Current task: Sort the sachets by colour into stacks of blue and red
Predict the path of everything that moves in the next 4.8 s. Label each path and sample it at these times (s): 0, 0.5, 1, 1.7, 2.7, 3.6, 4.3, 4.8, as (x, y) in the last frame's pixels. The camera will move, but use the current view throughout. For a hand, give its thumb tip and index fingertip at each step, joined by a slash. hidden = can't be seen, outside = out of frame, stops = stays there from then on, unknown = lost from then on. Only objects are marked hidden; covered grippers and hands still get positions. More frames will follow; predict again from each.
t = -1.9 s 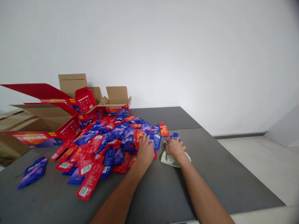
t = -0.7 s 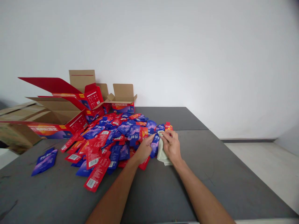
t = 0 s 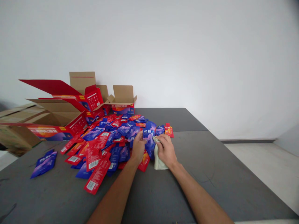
pale green cloth: (159, 159) (157, 160) (162, 155) (164, 169) (165, 162) (165, 162) (164, 162) (165, 157)
blue sachet: (149, 139) (152, 142) (155, 144) (152, 139) hidden hidden hidden hidden
red sachet: (169, 130) (169, 130) (169, 130) (169, 130) (168, 128) (154, 139) (152, 139) (148, 137)
right hand: (158, 142)/(154, 139) (155, 143)/(152, 139) (164, 137)/(160, 133) (156, 149)/(149, 150) (162, 133)/(163, 132) (156, 140)/(154, 138) (161, 138)/(162, 140) (167, 142)/(162, 136)

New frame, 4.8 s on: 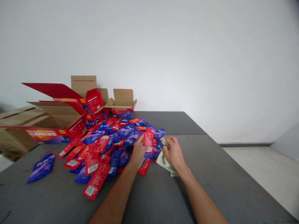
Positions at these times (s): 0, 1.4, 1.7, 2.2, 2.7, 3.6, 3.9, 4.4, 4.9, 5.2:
pale green cloth: (165, 161) (158, 162) (155, 164) (159, 159) (157, 168) (133, 164) (94, 176) (30, 194) (28, 202) (33, 197)
red sachet: (149, 141) (150, 141) (150, 144) (153, 150) (149, 139) (151, 149) (151, 153) stops
left hand: (151, 147)/(148, 133) (150, 144)/(146, 132) (150, 139)/(152, 138) (153, 140)/(157, 140) (150, 142)/(149, 135) (136, 153)/(136, 139) (98, 162)/(98, 148) (34, 183)/(35, 167) (36, 168)/(41, 170) (44, 167)/(41, 168)
right hand: (167, 146)/(162, 140) (161, 149)/(156, 143) (157, 151)/(150, 143) (162, 146)/(158, 137) (157, 151)/(151, 145) (137, 143)/(135, 138) (97, 155)/(96, 151) (46, 174)/(39, 172) (43, 175)/(37, 174) (48, 179)/(42, 178)

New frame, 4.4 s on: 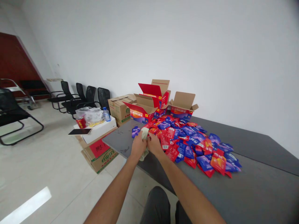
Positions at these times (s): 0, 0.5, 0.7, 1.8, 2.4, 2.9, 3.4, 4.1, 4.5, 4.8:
pale green cloth: (144, 143) (137, 147) (137, 147) (138, 142) stops
red sachet: (218, 162) (218, 162) (218, 162) (218, 162) (219, 163) (232, 162) (241, 162) (249, 153) (258, 157) (265, 160)
blue sachet: (135, 132) (135, 132) (135, 132) hidden (205, 163) hidden hidden hidden hidden hidden
left hand: (145, 139)/(144, 131) (139, 131)/(139, 134) (140, 133)/(137, 133) unknown
right hand: (149, 137)/(145, 134) (143, 137)/(140, 135) (143, 140)/(141, 138) unknown

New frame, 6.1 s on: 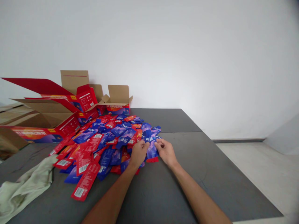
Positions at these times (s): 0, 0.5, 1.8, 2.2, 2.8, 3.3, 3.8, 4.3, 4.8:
red sachet: (152, 159) (152, 159) (152, 159) (152, 159) (152, 159) (152, 159) (152, 159) (159, 160) (155, 160)
blue sachet: (150, 146) (158, 139) (173, 133) (176, 136) stops
blue sachet: hidden hidden (152, 137) (151, 136) (150, 140) (162, 136) (168, 135) (168, 134) (171, 135)
left hand: (149, 143)/(145, 149) (151, 144)/(153, 141) (145, 141)/(147, 143) (148, 143)/(148, 143) (151, 143)/(151, 141) (149, 141)/(149, 137) (153, 147)/(156, 143) (157, 158)/(161, 153) (153, 156)/(157, 152)
right hand: (155, 142)/(155, 142) (156, 145)/(159, 135) (171, 138)/(174, 133) (154, 142)/(154, 141) (150, 149)/(148, 145) (160, 141)/(162, 135) (166, 140)/(168, 137) (167, 142)/(168, 136) (170, 142)/(170, 137)

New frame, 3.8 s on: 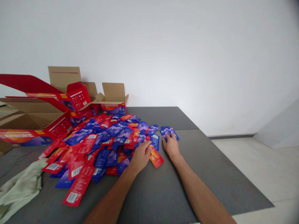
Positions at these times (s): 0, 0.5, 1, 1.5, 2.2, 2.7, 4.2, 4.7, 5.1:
red sachet: (156, 158) (157, 160) (152, 160) (150, 163) (142, 168) stops
blue sachet: (155, 142) (155, 142) (155, 142) (150, 142) (149, 143) (145, 153) (149, 144) (146, 139) (161, 134)
left hand: (151, 147)/(153, 141) (155, 157)/(158, 152) (150, 156)/(154, 151) (148, 158)/(154, 154) (145, 144)/(144, 139) (148, 144)/(149, 145) (149, 146)/(144, 151) (147, 144)/(147, 146) (148, 143)/(149, 141)
right hand: (164, 138)/(165, 135) (164, 140)/(165, 134) (167, 140)/(168, 135) (153, 147)/(152, 137) (152, 145)/(152, 135) (151, 143)/(150, 143) (155, 139)/(154, 141) (146, 150)/(149, 138) (160, 140)/(162, 134)

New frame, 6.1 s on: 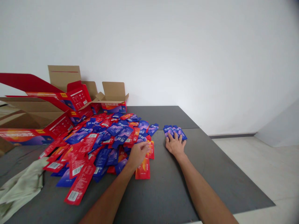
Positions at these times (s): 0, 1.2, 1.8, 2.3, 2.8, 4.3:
blue sachet: (152, 129) (151, 127) (151, 128) (143, 136) (145, 142) (163, 133)
left hand: (150, 146)/(151, 143) (144, 143)/(147, 141) (144, 143)/(147, 142) (144, 141)/(145, 138) (146, 142)/(143, 148) (146, 142)/(147, 141)
right hand: (168, 138)/(169, 133) (150, 130)/(153, 133) (154, 133)/(155, 133) (148, 140)/(152, 140) (150, 140)/(154, 144) (162, 138)/(165, 133)

